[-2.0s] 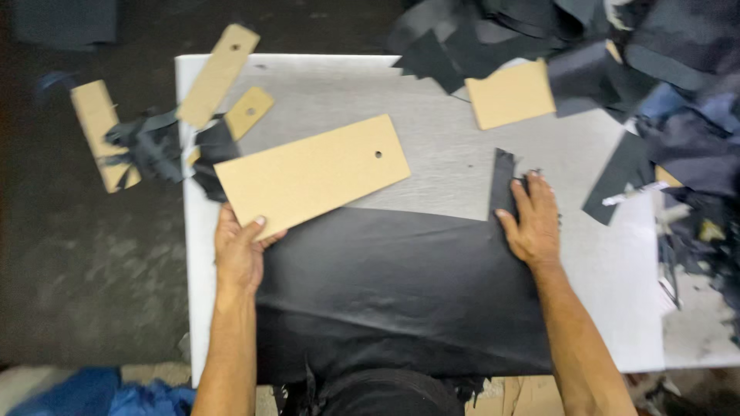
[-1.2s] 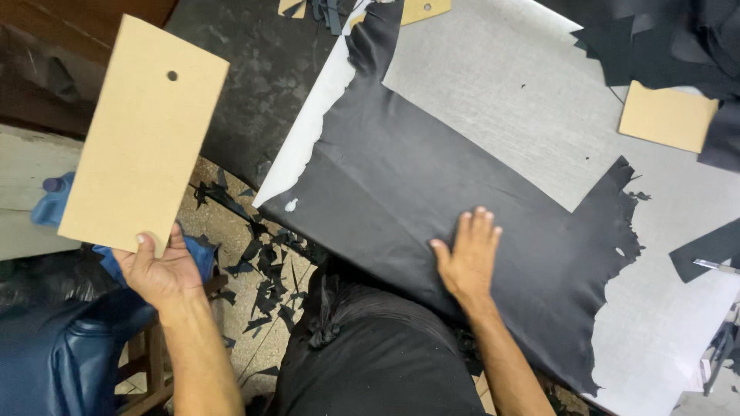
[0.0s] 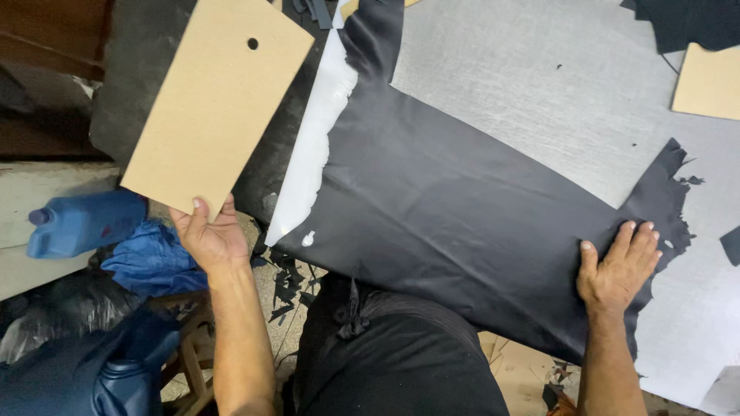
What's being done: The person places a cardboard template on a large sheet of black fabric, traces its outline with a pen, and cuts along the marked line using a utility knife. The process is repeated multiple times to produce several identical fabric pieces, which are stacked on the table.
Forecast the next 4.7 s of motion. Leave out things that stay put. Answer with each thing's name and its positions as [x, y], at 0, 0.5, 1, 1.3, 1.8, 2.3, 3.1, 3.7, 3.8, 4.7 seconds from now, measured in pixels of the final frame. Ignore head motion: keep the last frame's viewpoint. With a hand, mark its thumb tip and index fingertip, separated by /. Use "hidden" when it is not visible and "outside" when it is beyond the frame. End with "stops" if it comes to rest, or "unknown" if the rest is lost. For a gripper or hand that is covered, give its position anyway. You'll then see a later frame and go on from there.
large cardboard template with hole: [217, 102] [364, 197] [415, 158] [421, 159] [423, 151] [417, 148] [425, 138] [395, 126] [390, 121] [369, 125]
left hand: [193, 193]/[174, 178] [294, 195]/[294, 167] [343, 154]/[332, 116] [339, 168]/[336, 130] [340, 160]/[341, 126] [340, 159]/[339, 124] [365, 151]/[349, 121] [352, 142]/[337, 114] [347, 142]/[329, 113] [320, 143]/[302, 113]
right hand: [580, 242]/[627, 222] [478, 258]/[492, 238] [457, 225]/[474, 204] [462, 228]/[480, 207] [466, 224]/[486, 203] [471, 218]/[490, 195] [489, 215]/[496, 205] [398, 243]/[395, 217] [405, 242]/[402, 217] [614, 236]/[669, 210]

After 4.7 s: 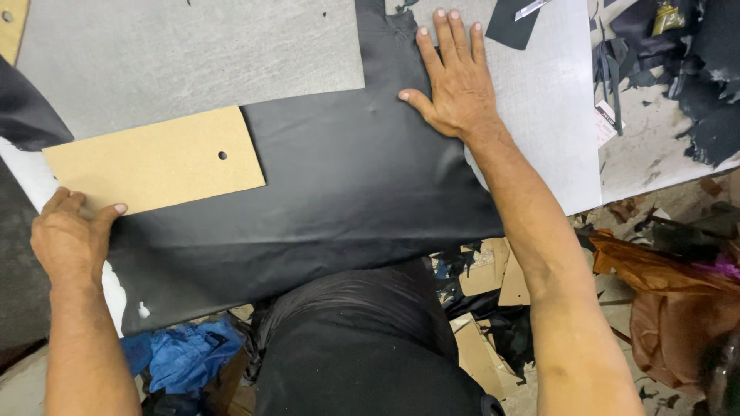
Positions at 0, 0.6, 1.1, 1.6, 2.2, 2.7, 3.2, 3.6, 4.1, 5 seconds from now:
large cardboard template with hole: [156, 162] [158, 144] [175, 155] [172, 146] [170, 149] [163, 150] [162, 155] [197, 227] [341, 155] [328, 145]
left hand: [118, 213]/[77, 203] [120, 203]/[84, 190] [135, 205]/[95, 196] [134, 186]/[86, 189] [149, 182]/[95, 192] [158, 187]/[90, 199] [156, 191]/[90, 177] [172, 253]/[111, 232] [307, 244]/[276, 204] [73, 219]/[58, 203]
right hand: [401, 96]/[428, 32] [481, 26]/[481, 45] [447, 39]/[452, 23] [475, 30]/[475, 15] [474, 34]/[476, 19] [472, 36]/[467, 27] [456, 27]/[454, 23] [469, 24]/[461, 20] [389, 170]/[393, 143] [345, 185]/[389, 151]

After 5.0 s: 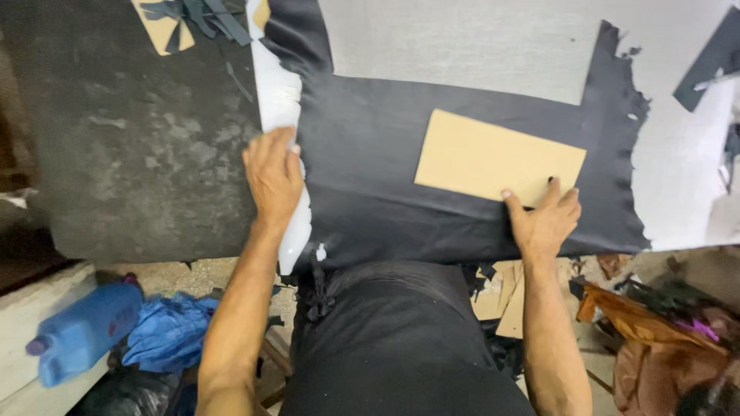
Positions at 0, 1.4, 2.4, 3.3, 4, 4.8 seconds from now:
large cardboard template with hole: [499, 159] [415, 116] [399, 140] [383, 135] [389, 134] [370, 121]
left hand: [296, 148]/[292, 129] [364, 165]/[382, 126] [378, 159]/[344, 113] [378, 155]/[339, 111] [383, 153]/[346, 104] [369, 157]/[319, 89]
right hand: [507, 198]/[559, 183] [406, 242]/[401, 217] [447, 185]/[467, 158] [445, 174]/[463, 149] [447, 174]/[470, 147] [585, 163]/[637, 142]

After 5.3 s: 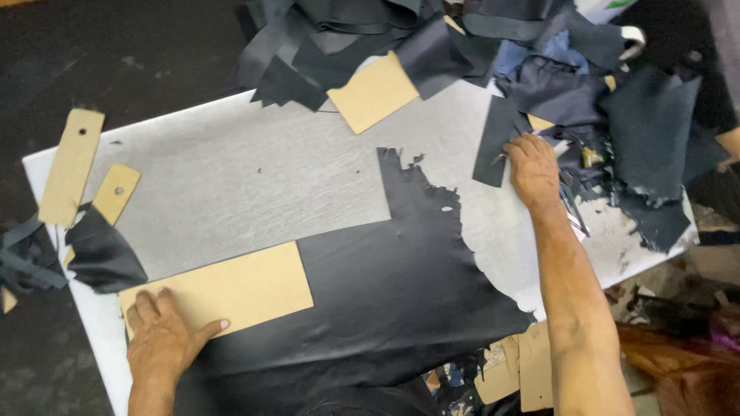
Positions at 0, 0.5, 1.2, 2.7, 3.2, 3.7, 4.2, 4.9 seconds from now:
large cardboard template with hole: [220, 294] [235, 277] [209, 284] [204, 312] [207, 313] [199, 311] [257, 293] [232, 310]
metal utility knife: [509, 151] [346, 184] [159, 240] [319, 264] [334, 327] [345, 324] [203, 349] [340, 323]
left hand: [229, 326]/[161, 294] [227, 308]/[163, 272] [218, 305]/[210, 296] [276, 314]/[270, 267] [271, 306]/[270, 258] [189, 332]/[199, 304] [185, 309]/[212, 288] [135, 348]/[173, 301]
right hand: [512, 152]/[507, 146] [331, 208]/[321, 189] [134, 314]/[115, 320] [297, 279]/[298, 261] [303, 328]/[299, 312] [309, 347]/[301, 331] [190, 382]/[162, 369] [327, 341]/[314, 320]

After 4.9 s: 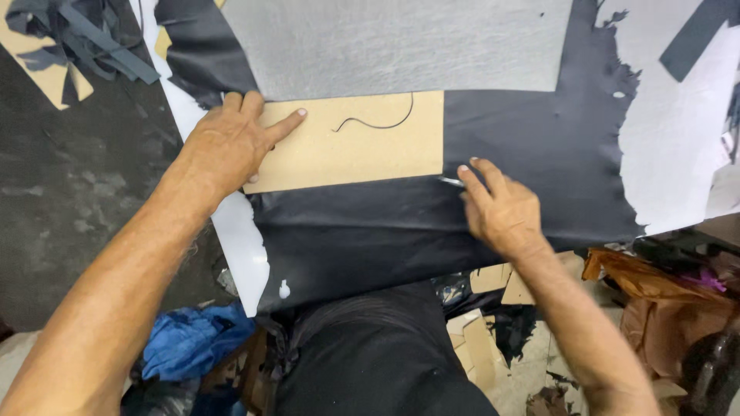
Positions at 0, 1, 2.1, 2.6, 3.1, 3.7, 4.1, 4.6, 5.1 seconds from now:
large cardboard template with hole: [345, 142] [662, 329] outside stops
metal utility knife: [454, 183] [625, 309] [557, 174] [436, 129] [443, 53] [546, 15] [324, 145] [363, 158] [593, 177]
large black fabric sheet: [451, 196] [451, 196] [392, 167] [443, 158] [458, 142] [487, 175] stops
rectangular black fabric piece: outside outside [607, 114] [622, 114] stops
rectangular black fabric piece: hidden [349, 96] [289, 120] [332, 90] [353, 94] [420, 83] [414, 93] [399, 99] [402, 92]
left hand: [249, 160]/[297, 112] [282, 80]/[270, 44] [212, 110]/[193, 119] [260, 102]/[240, 96] [278, 91]/[269, 94] [332, 89]/[321, 82] [328, 89]/[317, 81] [314, 83]/[300, 79] [322, 87]/[300, 61]
right hand: [466, 195]/[462, 169] [622, 298]/[623, 297] [542, 171]/[525, 175] [449, 136]/[448, 109] [441, 84]/[451, 62] [528, 40]/[551, 0] [358, 156]/[329, 140] [393, 174]/[378, 142] [578, 179]/[593, 166]

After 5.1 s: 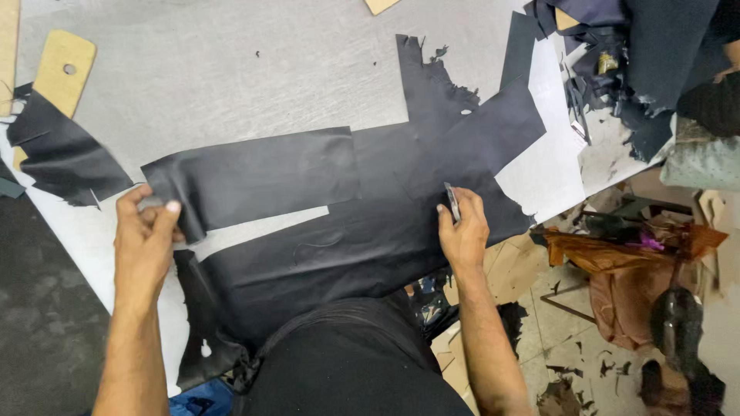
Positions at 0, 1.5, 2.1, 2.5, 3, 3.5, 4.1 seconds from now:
metal utility knife: [452, 202] [479, 137] [498, 95] [496, 11] outside outside outside
rectangular black fabric piece: [480, 144] [421, 151] [427, 119] [436, 68] [420, 38] [414, 37] [408, 35]
rectangular black fabric piece: [254, 181] [418, 150] [426, 118] [434, 68] [417, 37] [411, 36] [404, 33]
left hand: [171, 205]/[149, 188] [405, 235]/[386, 231] [406, 141]/[400, 116] [390, 101]/[384, 94] [357, 62]/[352, 45] [354, 65]/[349, 47] [350, 74]/[338, 44]
right hand: [440, 207]/[450, 192] [477, 149]/[488, 139] [482, 103]/[498, 96] [491, 25]/[496, 14] outside unknown

